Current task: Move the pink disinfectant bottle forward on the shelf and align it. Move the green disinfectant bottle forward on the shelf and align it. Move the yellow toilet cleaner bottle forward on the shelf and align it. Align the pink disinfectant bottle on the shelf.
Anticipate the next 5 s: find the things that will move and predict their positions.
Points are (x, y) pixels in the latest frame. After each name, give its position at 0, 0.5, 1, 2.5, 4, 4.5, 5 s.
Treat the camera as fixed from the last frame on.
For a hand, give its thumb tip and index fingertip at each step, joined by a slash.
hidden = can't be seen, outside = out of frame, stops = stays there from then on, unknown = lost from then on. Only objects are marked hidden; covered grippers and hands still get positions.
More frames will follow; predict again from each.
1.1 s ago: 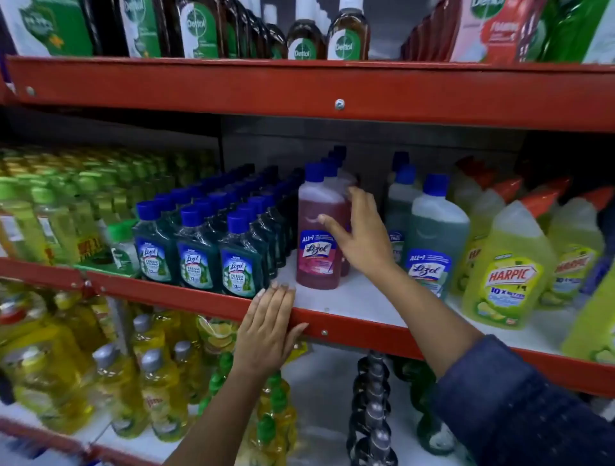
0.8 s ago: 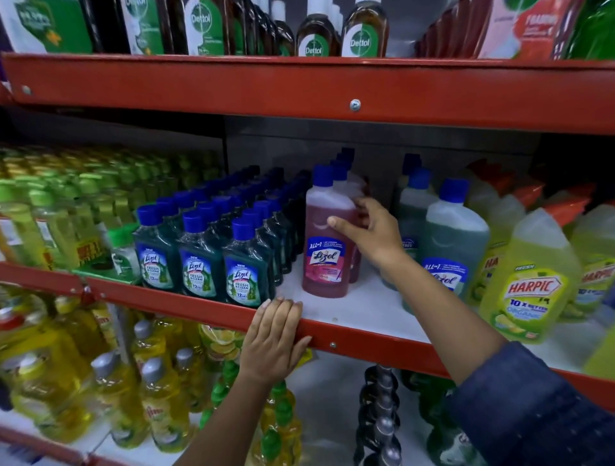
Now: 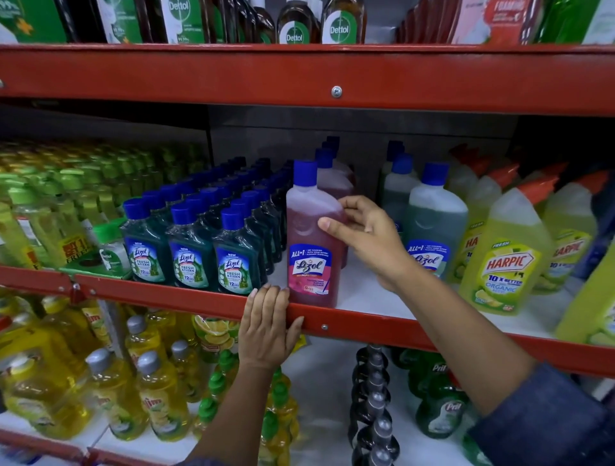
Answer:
yellow Harpic toilet cleaner bottle: (507, 252) (507, 252) (507, 252) (507, 252) (537, 273) (532, 270) (532, 270)
left hand: (298, 305)/(280, 284) (297, 305)/(277, 284) (297, 306)/(276, 285) (295, 307)/(273, 289) (298, 309)/(272, 292) (307, 314)/(281, 280) (300, 276)/(289, 249)
right hand: (322, 221)/(333, 207) (329, 246)/(348, 206) (423, 241)/(457, 194) (476, 249)/(482, 213) (535, 253)/(545, 238) (480, 303)/(541, 257) (322, 285)/(348, 250)

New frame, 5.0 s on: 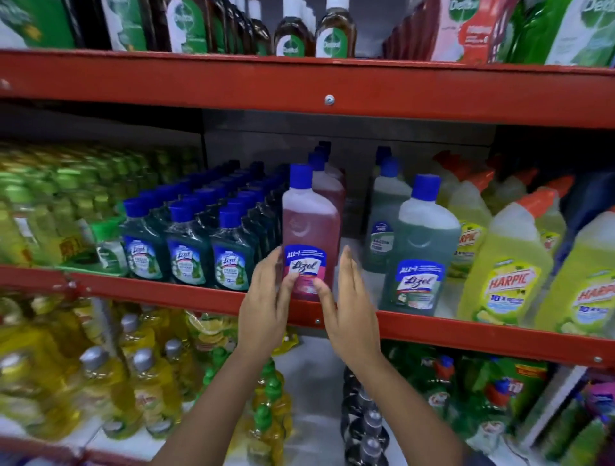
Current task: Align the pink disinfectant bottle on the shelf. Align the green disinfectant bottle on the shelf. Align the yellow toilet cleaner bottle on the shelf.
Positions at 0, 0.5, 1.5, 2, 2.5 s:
pink Lizol disinfectant bottle: (309, 235) (322, 235) (294, 238) stops
green Lizol disinfectant bottle: (422, 248) (422, 248) (390, 246) (407, 244) (408, 247)
left hand: (293, 271)/(283, 246) (309, 271)/(298, 255) (375, 278)/(364, 264) (395, 274)/(379, 260) (503, 281)/(479, 262)
right hand: (314, 279)/(338, 247) (324, 268)/(331, 258) (383, 288)/(406, 271) (405, 290)/(423, 270) (521, 289)/(550, 266)

